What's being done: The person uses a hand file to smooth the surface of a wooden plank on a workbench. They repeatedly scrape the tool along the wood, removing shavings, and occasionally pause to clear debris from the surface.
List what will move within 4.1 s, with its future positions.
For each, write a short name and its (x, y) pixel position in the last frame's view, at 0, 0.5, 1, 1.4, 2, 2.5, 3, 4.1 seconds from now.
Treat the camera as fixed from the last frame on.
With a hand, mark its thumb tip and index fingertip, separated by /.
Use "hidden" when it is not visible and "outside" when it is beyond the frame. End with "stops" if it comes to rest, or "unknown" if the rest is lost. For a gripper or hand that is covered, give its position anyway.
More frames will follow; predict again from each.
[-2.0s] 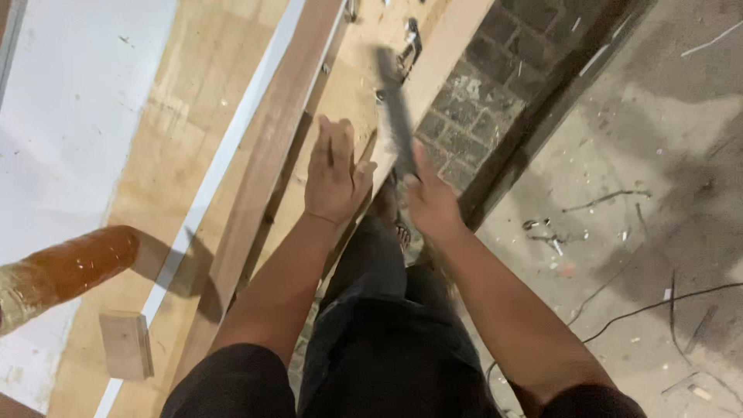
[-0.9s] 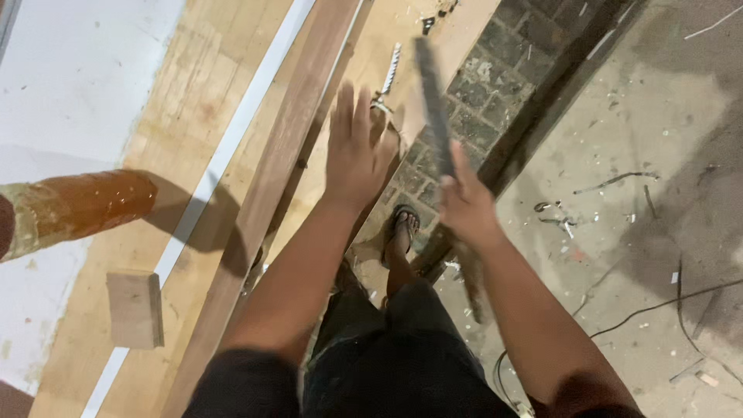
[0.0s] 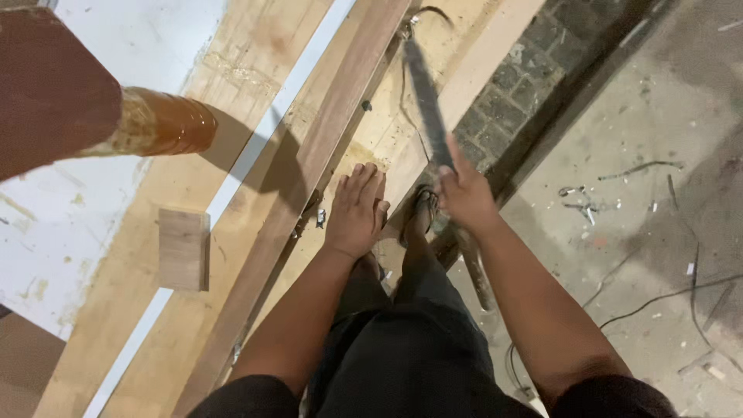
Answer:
long flat metal hand file: (431, 118) (437, 169) (437, 194) (491, 241) (519, 196) (481, 72) (432, 95) (428, 206)
left hand: (391, 210)/(383, 179) (410, 238)/(376, 176) (390, 261)/(361, 206) (371, 268)/(354, 223) (408, 187)/(396, 159) (390, 202)/(386, 177) (391, 200)/(388, 175) (397, 203)/(377, 163)
right hand: (458, 180)/(450, 151) (448, 226)/(455, 195) (447, 255)/(452, 223) (493, 284)/(504, 252) (524, 240)/(530, 211) (492, 137)/(498, 106) (453, 159)/(453, 127) (433, 260)/(445, 229)

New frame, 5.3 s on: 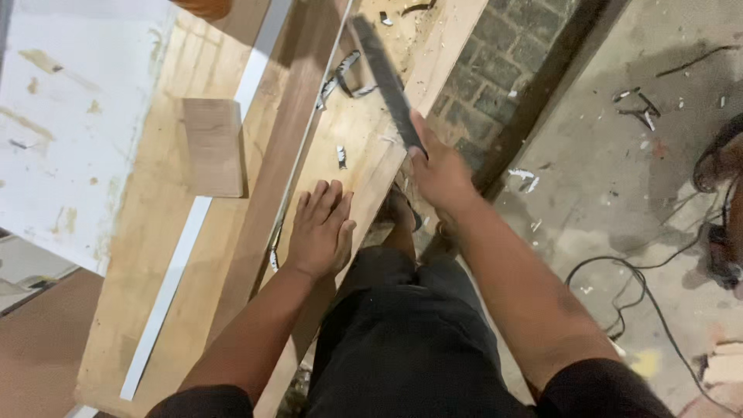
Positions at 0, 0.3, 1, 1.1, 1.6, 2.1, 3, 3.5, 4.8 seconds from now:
long flat metal hand file: (390, 91) (434, 152) (385, 178) (414, 217) (381, 234) (355, 265) (406, 254) (361, 194) (321, 257)
left hand: (356, 228)/(353, 198) (356, 226)/(354, 200) (357, 221)/(339, 190) (358, 223)/(337, 195) (364, 227)/(335, 203) (370, 229)/(335, 202) (338, 296)/(330, 268) (322, 293)/(320, 267) (325, 303)/(297, 268)
right hand: (420, 158)/(423, 120) (449, 211)/(455, 173) (405, 242)/(414, 204) (412, 269)/(427, 230) (384, 289)/(399, 256) (360, 301)/(375, 267) (413, 316)/(426, 283) (387, 267)/(394, 231) (343, 321)/(348, 289)

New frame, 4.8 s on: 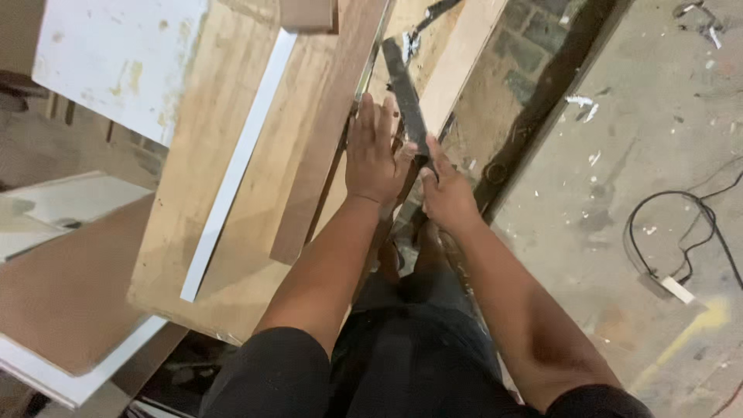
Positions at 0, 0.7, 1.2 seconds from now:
long flat metal hand file: (406, 102) (426, 161) (381, 165)
left hand: (417, 144)/(387, 98) (394, 173)/(375, 137) (364, 230)/(363, 217)
right hand: (431, 179)/(435, 143) (443, 229)/(449, 194) (406, 231)/(410, 195)

